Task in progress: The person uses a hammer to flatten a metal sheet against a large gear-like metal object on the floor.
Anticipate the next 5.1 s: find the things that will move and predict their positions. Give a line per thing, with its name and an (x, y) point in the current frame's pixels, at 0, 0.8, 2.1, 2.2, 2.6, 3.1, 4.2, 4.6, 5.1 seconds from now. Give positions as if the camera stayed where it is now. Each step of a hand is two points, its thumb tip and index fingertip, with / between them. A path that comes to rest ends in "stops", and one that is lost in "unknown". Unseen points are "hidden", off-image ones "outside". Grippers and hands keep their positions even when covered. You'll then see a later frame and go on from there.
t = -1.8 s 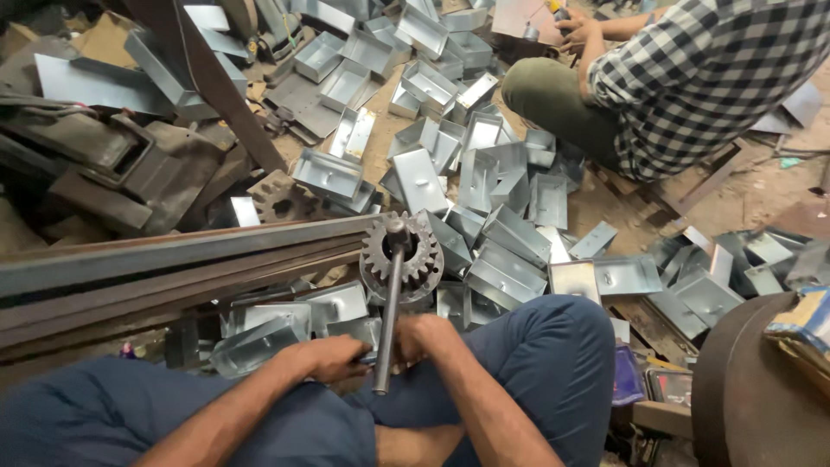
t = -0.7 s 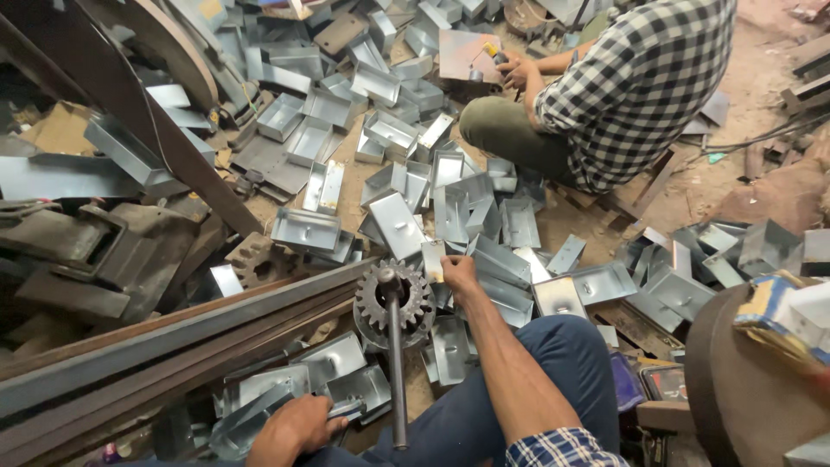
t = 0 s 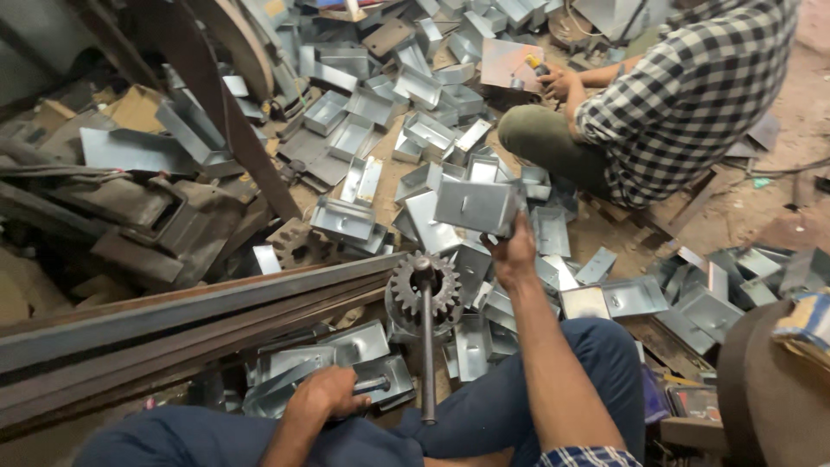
dark steel punch: (370, 384) (171, 326) (277, 309) (281, 308) (292, 306) (293, 304) (281, 316) stops
galvanized metal box: (475, 206) (294, 369) (371, 386) stops
galvanized metal box: (518, 302) (518, 302) (516, 297) (516, 298) (515, 296) (516, 293) (502, 280) (462, 349) (361, 367)
left hand: (366, 400)/(346, 391) (182, 312)/(202, 335) (305, 301)/(295, 319) (307, 301)/(296, 323) (316, 298)/(309, 319) (317, 299)/(309, 320) (305, 308)/(299, 324) stops
right hand: (524, 215)/(512, 208) (292, 373)/(292, 349) (478, 304)/(489, 300) (478, 305)/(490, 301) (478, 310)/(489, 310) (473, 306)/(486, 310) (539, 252)/(529, 266) (468, 369)/(467, 367) (421, 388)/(380, 361)

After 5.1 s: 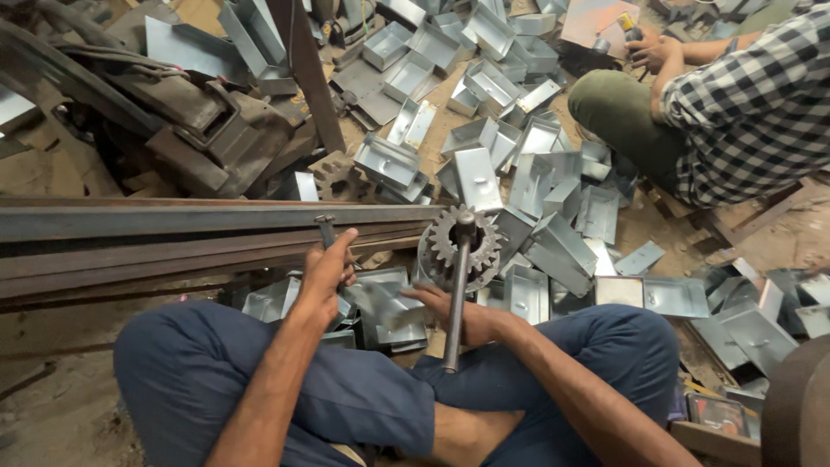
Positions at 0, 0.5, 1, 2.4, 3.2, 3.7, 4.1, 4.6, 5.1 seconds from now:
dark steel punch: (328, 235) (329, 230) (341, 230) (200, 226) (275, 225) (308, 241) (332, 255) (360, 272) (356, 279)
galvanized metal box: (386, 301) (392, 282) stops
galvanized metal box: (560, 250) (560, 250) (545, 259) (334, 292) (326, 271) (326, 271) (337, 286) (359, 297) hidden
left hand: (353, 233)/(345, 248) (355, 231)/(345, 248) (364, 233)/(359, 246) (236, 210)/(236, 233) (302, 220)/(296, 238) (327, 243)/(307, 262) (344, 277)/(324, 271) (372, 299)/(353, 292) (353, 304)/(349, 296)
right hand: (445, 333)/(412, 298) (505, 319)/(499, 312) (537, 239)/(545, 231) (361, 296)/(340, 273) (412, 210)/(390, 189) (568, 185)/(565, 179) (560, 183)/(556, 174) (570, 184)/(573, 175) (582, 199)/(584, 193)

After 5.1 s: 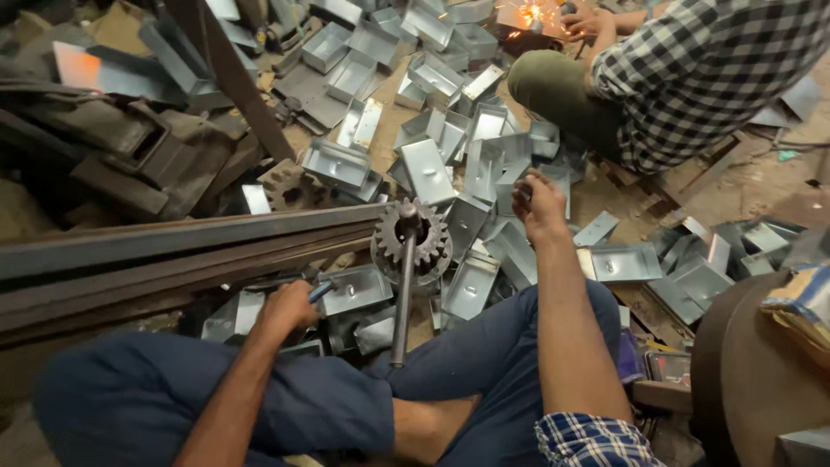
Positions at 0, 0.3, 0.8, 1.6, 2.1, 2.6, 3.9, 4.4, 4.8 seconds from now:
dark steel punch: (318, 291) (326, 288) (328, 292) (327, 277) (327, 277) (328, 278) (323, 274) (327, 271) (326, 284)
galvanized metal box: (468, 285) (468, 285) (465, 282) (461, 277) (442, 313) (448, 309) (360, 313) stops
galvanized metal box: (568, 261) (568, 261) (568, 261) (568, 261) (568, 261) (568, 261) (568, 261) (568, 261) (582, 275)
left hand: (317, 316)/(314, 309) (332, 304)/(318, 299) (341, 297)/(321, 298) (336, 287)/(315, 285) (337, 288)/(314, 285) (339, 288)/(315, 287) (333, 284)/(312, 290) (338, 279)/(315, 287) (342, 289)/(319, 293)
right hand: (530, 176)/(531, 171) (511, 189)/(510, 186) (466, 247)/(500, 250) (475, 270)/(482, 265) (443, 305)/(440, 299) (443, 313)/(438, 302) (402, 339)/(378, 331) (515, 231)/(510, 222) (585, 284)/(609, 284)

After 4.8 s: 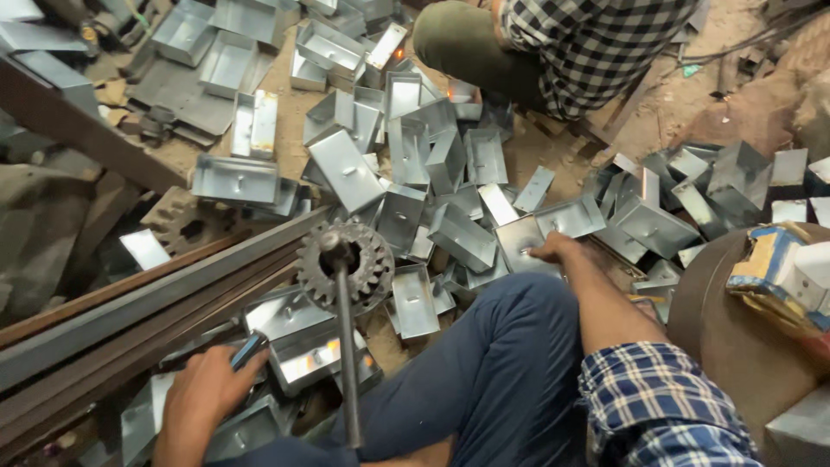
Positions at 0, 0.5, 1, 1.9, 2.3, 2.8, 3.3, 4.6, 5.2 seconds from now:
dark steel punch: (245, 352) (236, 363) (236, 354) (225, 349) (203, 326) (218, 342) (235, 337) (227, 336) (226, 335)
galvanized metal box: (523, 243) (504, 239) (407, 311) (363, 348) (268, 376) (266, 369) stops
galvanized metal box: (463, 236) (463, 236) (463, 236) (463, 236) (463, 236) (463, 236) (452, 237) (381, 322) (374, 335)
left hand: (266, 352)/(242, 363) (254, 362)/(233, 373) (253, 360)/(228, 370) (239, 354)/(218, 365) (217, 328)/(198, 344) (234, 339)/(219, 354) (248, 333)/(231, 352) (241, 338)/(229, 344) (241, 337)/(222, 352)
right hand: (528, 252)/(549, 245) (533, 233)/(533, 225) (436, 286)/(440, 286) (390, 324)/(380, 316) (320, 360)/(306, 352) (399, 333)/(398, 321) (435, 195)/(438, 197) (410, 338)/(400, 320) (390, 310)/(397, 314)

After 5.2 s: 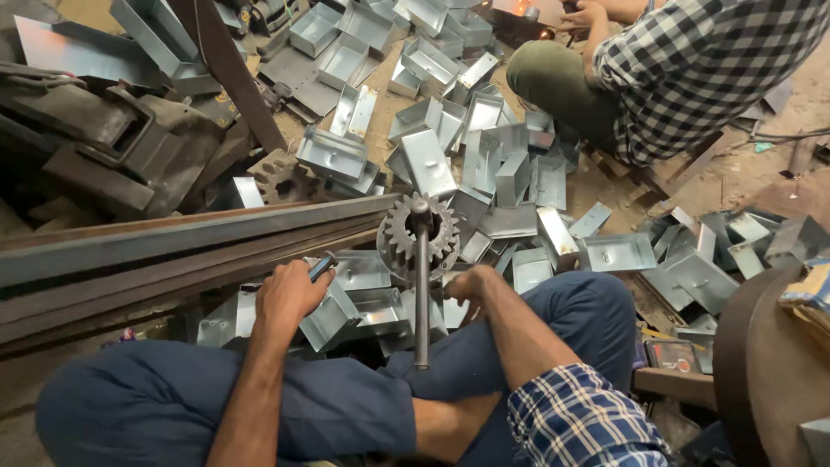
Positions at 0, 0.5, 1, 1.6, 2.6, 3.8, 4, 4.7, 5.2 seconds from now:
galvanized metal box: (428, 163) (428, 163) (424, 151) (472, 218) (462, 291) stops
galvanized metal box: hidden hidden hidden (418, 158) (418, 158) (413, 156) (442, 132) outside (345, 5)
left hand: (334, 271)/(313, 281) (341, 276)/(317, 288) (338, 277)/(322, 291) (330, 270)/(312, 280) (345, 274)/(322, 288) (330, 270)/(316, 288) (325, 267)/(314, 284) (321, 265)/(311, 264) (323, 266)/(314, 273)
right hand: (445, 293)/(448, 300) (465, 193)/(482, 197) (422, 189)/(446, 144) (483, 223)/(485, 223) (464, 193)/(465, 194) (437, 160)/(448, 148) (459, 141)/(472, 126) (499, 41)/(481, 53) (485, 183)/(477, 182)

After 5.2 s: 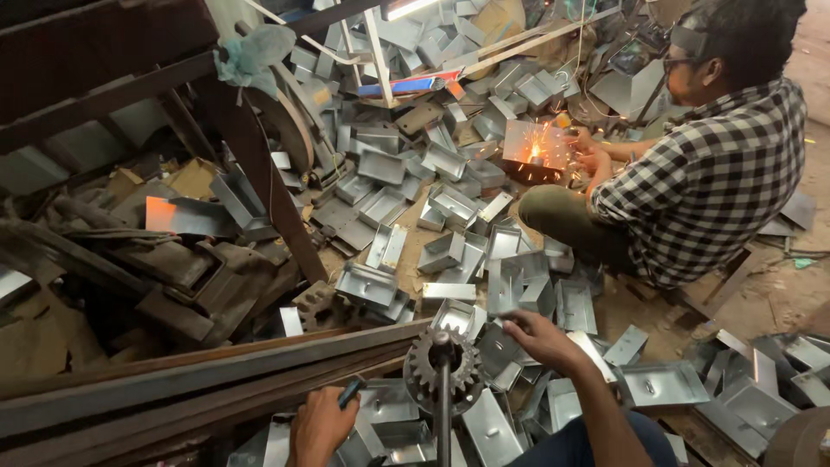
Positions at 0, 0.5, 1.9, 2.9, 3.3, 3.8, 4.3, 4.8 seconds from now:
dark steel punch: (349, 393) (353, 401) (356, 406) (356, 404) (358, 409) (348, 420) (357, 403) (359, 401)
galvanized metal box: (499, 350) (502, 352) (520, 374) (451, 451) stops
galvanized metal box: (537, 293) (537, 293) (537, 293) (537, 293) (537, 293) (531, 305) (508, 293) (387, 153)
left hand: (356, 398)/(348, 406) (362, 403)/(352, 401) (366, 411)/(350, 421) (366, 407)/(351, 415) (370, 409)/(354, 419) (361, 421)/(351, 429) (367, 404)/(351, 414) (369, 403)/(352, 416)
right hand: (505, 319)/(498, 316) (513, 334)/(511, 328) (535, 349)/(533, 334) (518, 341)/(522, 348) (519, 348)/(530, 347) (515, 323)/(529, 313) (505, 305)/(519, 295) (498, 239)/(502, 228)

